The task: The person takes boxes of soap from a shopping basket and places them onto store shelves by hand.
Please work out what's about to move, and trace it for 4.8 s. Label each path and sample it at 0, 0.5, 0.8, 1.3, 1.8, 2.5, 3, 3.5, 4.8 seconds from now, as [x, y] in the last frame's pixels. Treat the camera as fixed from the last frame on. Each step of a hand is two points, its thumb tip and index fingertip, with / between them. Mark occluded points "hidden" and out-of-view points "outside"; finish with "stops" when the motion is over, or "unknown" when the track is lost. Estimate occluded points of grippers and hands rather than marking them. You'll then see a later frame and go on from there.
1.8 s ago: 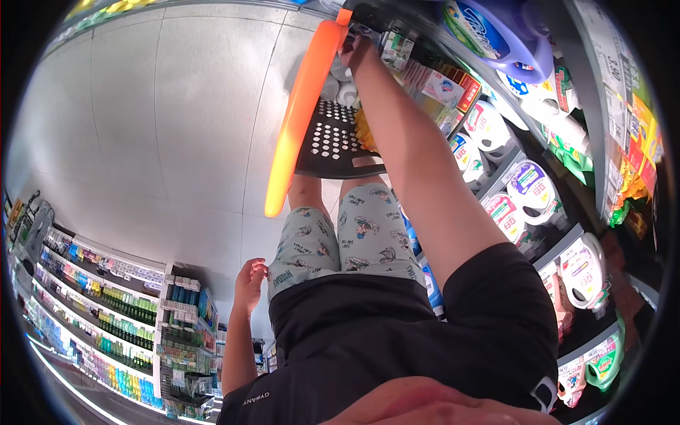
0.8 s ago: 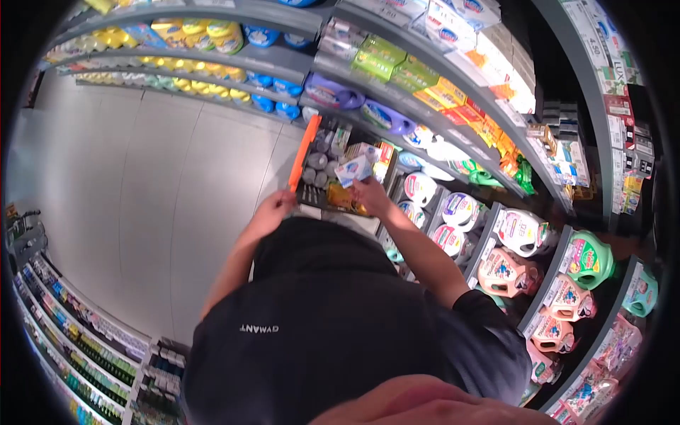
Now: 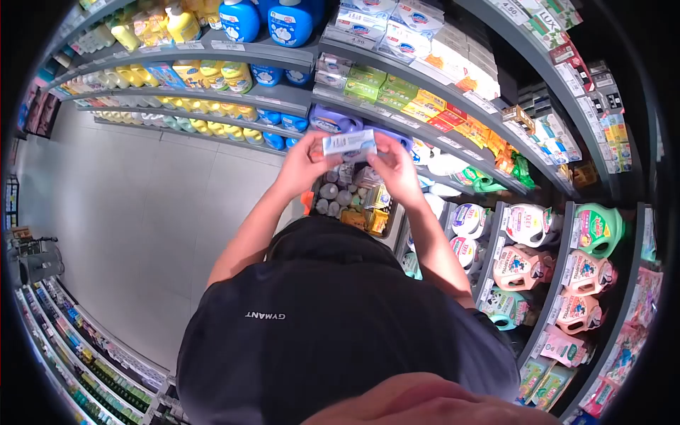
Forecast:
white and blue Safeguard soap box: [350, 145] [370, 4] [369, 8] hidden hidden hidden hidden hidden hidden
left hand: [338, 160]/[332, 140] [356, 16]/outside [351, 18]/outside [320, 113]/[315, 95] [316, 170]/[311, 171] stops
right hand: [371, 157]/[373, 132] [391, 28]/[401, 10] [383, 33]/[394, 13] [393, 118]/[392, 103] [331, 195]/[328, 197] [341, 169]/[336, 170] [339, 161]/[333, 160] [337, 161]/[329, 161] [377, 200]/[373, 193]

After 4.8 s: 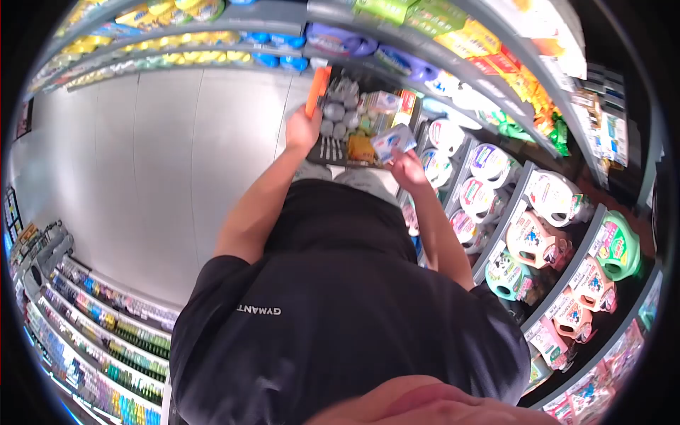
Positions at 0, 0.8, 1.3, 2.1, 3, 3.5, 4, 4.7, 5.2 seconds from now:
white and blue Safeguard soap box: [393, 142] [370, 149] [407, 140] outside hidden hidden hidden outside outside
white and green LUX soap box: [351, 87] [351, 87] [351, 87] [351, 87] [351, 87] [346, 87] [346, 90] [438, 187] [631, 190]
left hand: [317, 108]/[312, 113] [358, 178]/[361, 149] [382, 164]/[386, 131] [336, 185]/[345, 157] [302, 195]/[307, 188] [289, 219]/[290, 214] [306, 217]/[307, 211] [431, 202]/[424, 165] [615, 200]/[640, 174]
right hand: [396, 151]/[391, 140] [376, 175]/[383, 141] [438, 177]/[454, 145] outside [357, 109]/[358, 112] [333, 91]/[339, 93] [344, 98]/[352, 97] [436, 193]/[433, 166] [624, 221]/[638, 189]

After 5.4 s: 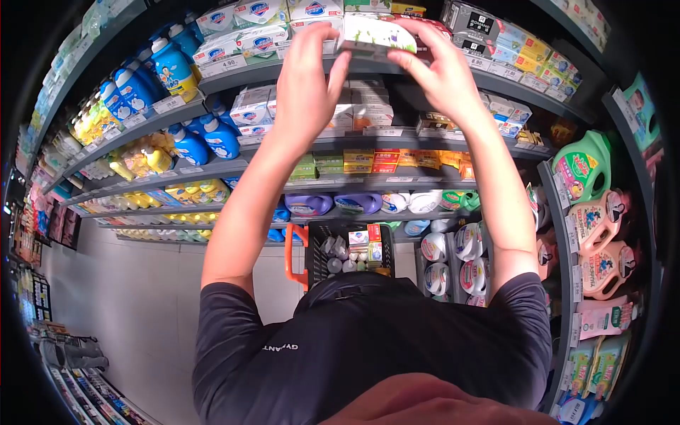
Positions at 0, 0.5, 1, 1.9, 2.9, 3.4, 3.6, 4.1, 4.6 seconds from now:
white and green LUX soap box: [378, 35] [366, 12] [364, 27] hidden hidden [371, 30] stops
white and green Safeguard soap box: hidden hidden hidden [317, 235] [319, 239] [289, 226] [269, 242] [277, 226] [281, 87]
left hand: [348, 59]/[336, 37] [349, 37]/[336, 17] [351, 52]/[343, 30] [293, 307]/[296, 305] [282, 324]/[288, 325] [269, 255]/[268, 243] [281, 256]/[276, 235] [288, 240]/[285, 228] [287, 104]/[273, 79]
right hand: [393, 57]/[396, 29] [386, 23]/[382, 5] [391, 28]/[390, 12] [333, 261]/[336, 267] [327, 248]/[329, 251] [310, 239]/[310, 240] [298, 254]/[299, 249] [331, 235]/[327, 224] [357, 237]/[350, 232]

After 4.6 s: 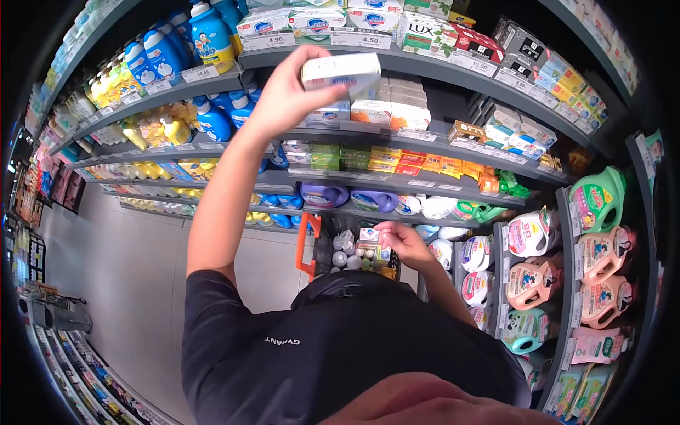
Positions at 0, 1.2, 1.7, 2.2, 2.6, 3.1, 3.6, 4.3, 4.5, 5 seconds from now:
white and green Safeguard soap box: [341, 74] [381, 3] outside [384, 0] [386, 3] [382, 0] [376, 3] stops
left hand: [346, 92]/[332, 64] [383, 6]/outside outside [381, 9]/outside [382, 8]/outside [375, 27]/[368, 5] [389, 115]/[395, 102] [335, 284]/[337, 281] [334, 286]/[338, 283] [336, 299]/[340, 296]
right hand: [383, 238]/[376, 231] [399, 257]/[389, 259] [399, 256]/[388, 258] [396, 256]/[387, 259] [395, 255]/[384, 259] [392, 255]/[382, 259] [390, 254]/[380, 259] [350, 265]/[348, 269] [343, 257]/[344, 262] [341, 239]/[342, 243]

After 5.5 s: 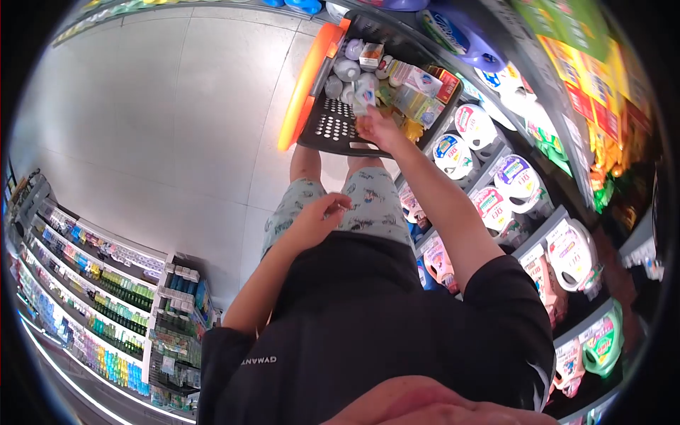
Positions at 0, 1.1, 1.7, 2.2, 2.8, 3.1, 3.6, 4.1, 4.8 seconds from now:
white and green Safeguard soap box: [364, 98] [466, 377] [536, 382] hidden hidden hidden hidden hidden hidden
left hand: [341, 214]/[348, 204] [440, 375]/[470, 360] [515, 381]/[555, 366] unknown
right hand: [367, 105]/[360, 111] [468, 345]/[484, 312] [534, 361]/[539, 341] unknown

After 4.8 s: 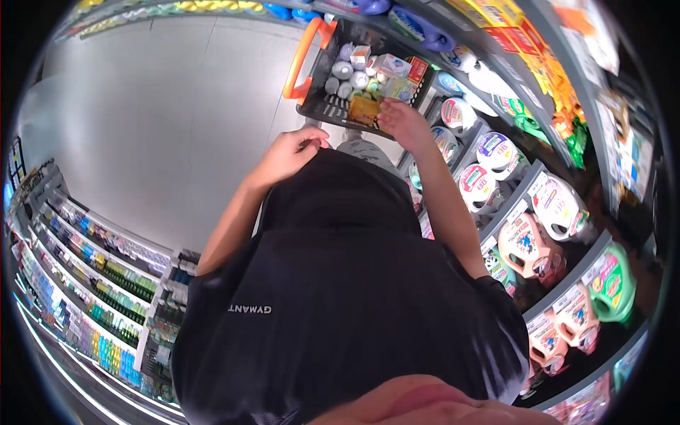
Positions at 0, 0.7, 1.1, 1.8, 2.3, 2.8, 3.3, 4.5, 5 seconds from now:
white and orange soap box: [360, 56] [359, 56] [361, 53] [361, 103] [401, 121] [457, 121] hidden hidden hidden
left hand: [317, 142]/[326, 138] [309, 161]/[316, 157] [302, 151]/[308, 148] [326, 129]/[325, 106] [381, 143]/[400, 117] [449, 150]/[476, 115] [477, 183]/[512, 134] [330, 167]/[336, 146] [269, 176]/[271, 159]
right hand: [395, 103]/[387, 101] [358, 56]/[361, 61] [362, 57]/[365, 60] [371, 116]/[364, 118] [415, 145]/[437, 109] [480, 164]/[499, 140] unknown

